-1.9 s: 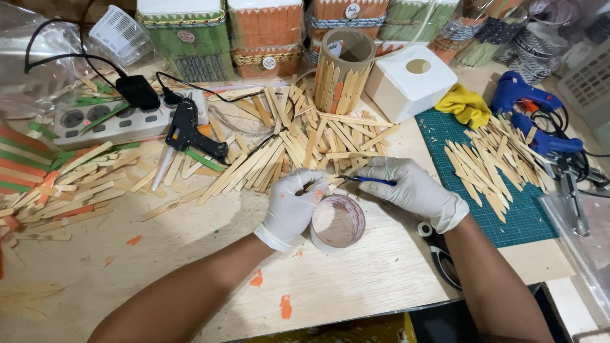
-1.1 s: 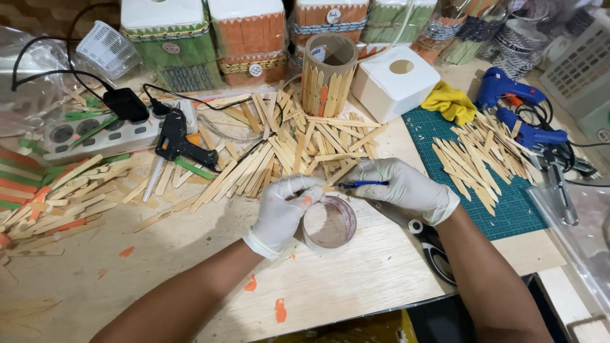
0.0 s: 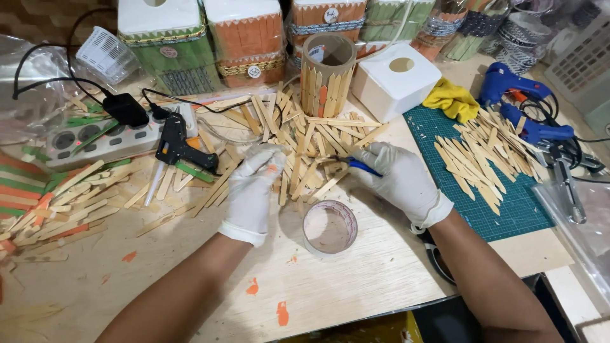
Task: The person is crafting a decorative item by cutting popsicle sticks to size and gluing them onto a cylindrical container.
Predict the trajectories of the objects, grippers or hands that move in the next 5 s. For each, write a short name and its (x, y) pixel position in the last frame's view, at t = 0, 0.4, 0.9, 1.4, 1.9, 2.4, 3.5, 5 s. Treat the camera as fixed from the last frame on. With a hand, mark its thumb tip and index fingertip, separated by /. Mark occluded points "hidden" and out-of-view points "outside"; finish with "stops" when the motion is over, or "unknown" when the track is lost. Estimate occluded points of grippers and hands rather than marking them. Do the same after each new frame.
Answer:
blue-handled flush cutters: (358, 165) (379, 148) (385, 145) (365, 169) (358, 183) (358, 184) (364, 192) (380, 157)
short pointed popsicle stick: (283, 152) (298, 160) (305, 176) (311, 178) (331, 191) (333, 195) (340, 206) (290, 163)
left hand: (287, 156)/(283, 148) (295, 169)/(296, 155) (307, 178)/(307, 167) (311, 179)/(310, 172) (329, 196)/(324, 187) (334, 199)/(329, 190) (345, 214)/(339, 203) (284, 166)/(290, 162)
right hand: (348, 173)/(348, 155) (386, 164)/(388, 142) (371, 157)/(375, 139) (340, 179)/(344, 170) (336, 190)/(338, 183) (332, 200)/(332, 187) (336, 202)/(333, 193) (367, 164)/(375, 162)

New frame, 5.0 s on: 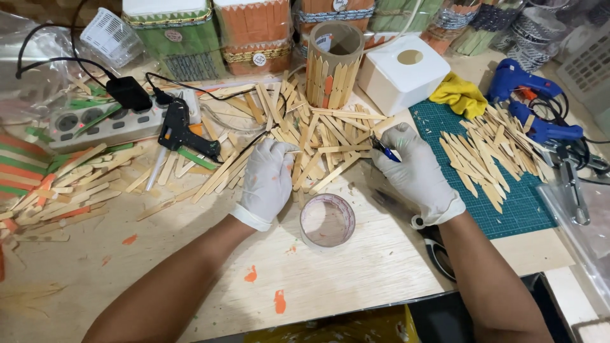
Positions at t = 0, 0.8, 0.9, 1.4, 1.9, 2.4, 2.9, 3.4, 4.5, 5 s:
blue-handled flush cutters: (385, 150) (385, 141) (385, 141) (390, 144) (351, 160) (341, 165) (343, 167) (348, 167) (381, 145) (367, 168)
short pointed popsicle stick: (294, 152) (293, 156) (292, 155) (295, 153) (301, 152) (308, 160) (310, 161) (311, 163) (315, 166) (329, 182)
left hand: (288, 156)/(294, 151) (289, 160)/(293, 157) (289, 161)/(294, 158) (296, 156)/(298, 150) (305, 160)/(301, 155) (314, 166)/(309, 163) (318, 171)/(313, 166) (319, 172)/(315, 167) (322, 173)/(323, 154) (338, 187)/(334, 167)
right hand: (371, 156)/(380, 154) (368, 145)/(386, 127) (370, 143)/(386, 124) (363, 143)/(368, 119) (346, 176)/(345, 134) (336, 180)/(344, 144) (341, 172)/(344, 146) (345, 172)/(346, 149) (356, 160)/(360, 144) (341, 184)/(350, 170)

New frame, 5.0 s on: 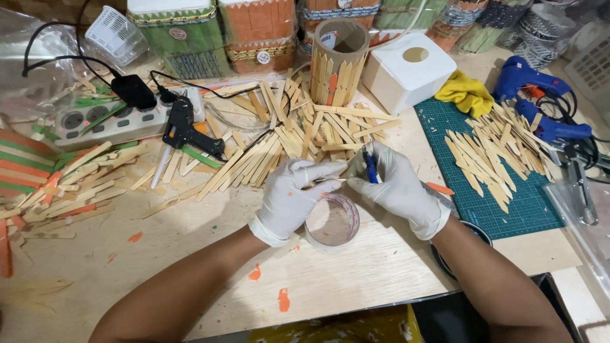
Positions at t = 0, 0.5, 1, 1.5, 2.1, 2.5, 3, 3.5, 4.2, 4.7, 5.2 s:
blue-handled flush cutters: (371, 167) (373, 178) (426, 145) (446, 180) (446, 228) (558, 176) (423, 203) (397, 195) (427, 183) (419, 189) (444, 201)
black and white scissors: (433, 235) (433, 235) (433, 235) (433, 235) (436, 228) (545, 197) (414, 205) (385, 194) (419, 209) stops
short pointed popsicle stick: (332, 180) (331, 178) hidden hidden hidden hidden hidden hidden (321, 221) (345, 242) (346, 245)
left hand: (341, 185)/(337, 165) (341, 180)/(339, 172) (311, 163)/(313, 155) (307, 162)/(308, 154) (312, 170)/(316, 155) (310, 171)/(315, 157) (300, 160)/(303, 149) (300, 158)/(304, 151) (326, 197)/(331, 202) (340, 239)/(352, 260) (341, 256)/(363, 262)
right hand: (344, 182)/(353, 168) (349, 182)/(357, 170) (419, 161)/(423, 143) (439, 193)/(449, 174) (428, 240)/(446, 217) (506, 193)/(524, 174) (414, 218)/(430, 198) (386, 207)/(401, 186) (412, 189)/(434, 177) (403, 200)/(419, 176) (356, 280)/(351, 275)

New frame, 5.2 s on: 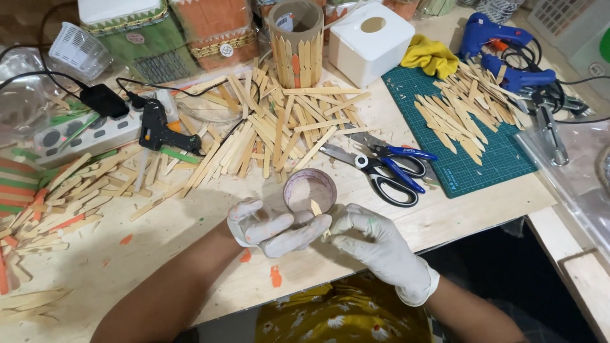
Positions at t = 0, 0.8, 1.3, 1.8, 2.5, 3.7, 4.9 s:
short pointed popsicle stick: (316, 210) (314, 185) (305, 173) (305, 164) (325, 176) hidden hidden
pointed popsicle stick: hidden hidden (482, 122) (438, 131) (335, 183) (343, 145) hidden
left hand: (310, 218)/(329, 220) (306, 184)/(303, 181) (294, 173)/(295, 173) (303, 165)/(304, 160) (331, 182)/(327, 171) (269, 138)/(273, 137) (357, 234)/(356, 235)
right hand: (332, 242)/(328, 238) (375, 196)/(381, 181) (468, 124)/(467, 117) (430, 132)/(430, 131) (342, 178)/(338, 164) (334, 155)/(346, 152) (476, 174)/(464, 165)

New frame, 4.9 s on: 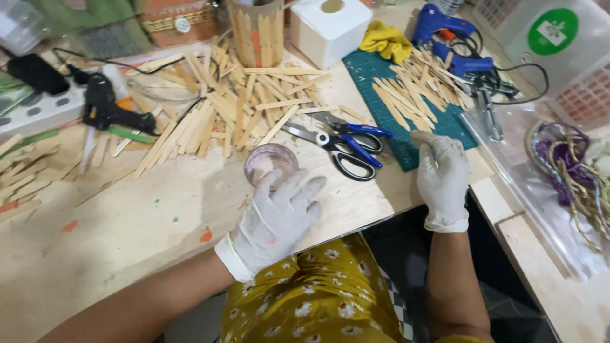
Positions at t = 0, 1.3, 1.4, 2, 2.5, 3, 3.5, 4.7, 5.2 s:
short pointed popsicle stick: hidden (315, 205) (315, 202) (307, 186) (303, 192) (309, 196) stops
pointed popsicle stick: hidden (356, 111) (355, 104) (352, 104) (349, 100) (362, 94) (348, 104) (345, 98) (342, 103)
left hand: (316, 204)/(315, 204) (313, 204)/(316, 192) (310, 200)/(311, 184) (304, 182)/(306, 159) (301, 184)/(301, 157) (293, 186)/(299, 165) (304, 199)/(319, 181) (317, 198)/(328, 187) (319, 212)/(331, 204)
right hand: (424, 146)/(413, 138) (367, 125)/(367, 118) (364, 113)/(365, 109) (353, 116)/(359, 110) (356, 108)/(355, 94) (370, 100)/(366, 94) (353, 109)/(353, 98) (360, 112)/(353, 103) (362, 109)/(352, 104)

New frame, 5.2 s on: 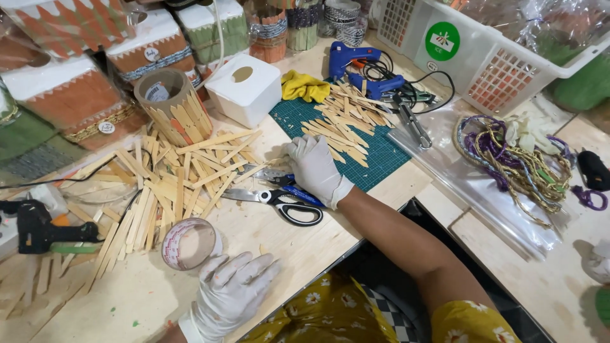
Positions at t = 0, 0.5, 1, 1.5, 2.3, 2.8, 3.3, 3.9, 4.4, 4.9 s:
blue-handled flush cutters: (293, 186) (293, 186) (293, 186) (293, 186) (274, 190) (271, 191) (260, 193) (246, 183) (186, 212) (186, 212)
black and white scissors: (274, 199) (274, 199) (274, 199) (274, 199) (274, 199) (274, 196) (275, 196) (287, 177) (317, 126) (317, 190)
pointed popsicle stick: (276, 155) (276, 157) (270, 243) (260, 252) (251, 254) (243, 248) (249, 249) (254, 250) (238, 242) (239, 249)
left hand: (269, 276)/(279, 265) (260, 280)/(269, 267) (254, 274)/(239, 241) (238, 262)/(248, 266) (251, 253)/(254, 254) (239, 249)/(241, 245) (251, 255)/(248, 247) (246, 257)/(252, 247) (233, 250)/(244, 246) (236, 257)/(240, 246)
right hand: (297, 155)/(287, 153) (286, 159)/(287, 160) (278, 239)/(279, 237) (276, 251)/(275, 241) (290, 199)/(293, 179) (298, 211)/(299, 186) (292, 210)/(292, 186) (310, 184)/(305, 167) (361, 125)/(346, 121) (310, 214)/(309, 199)

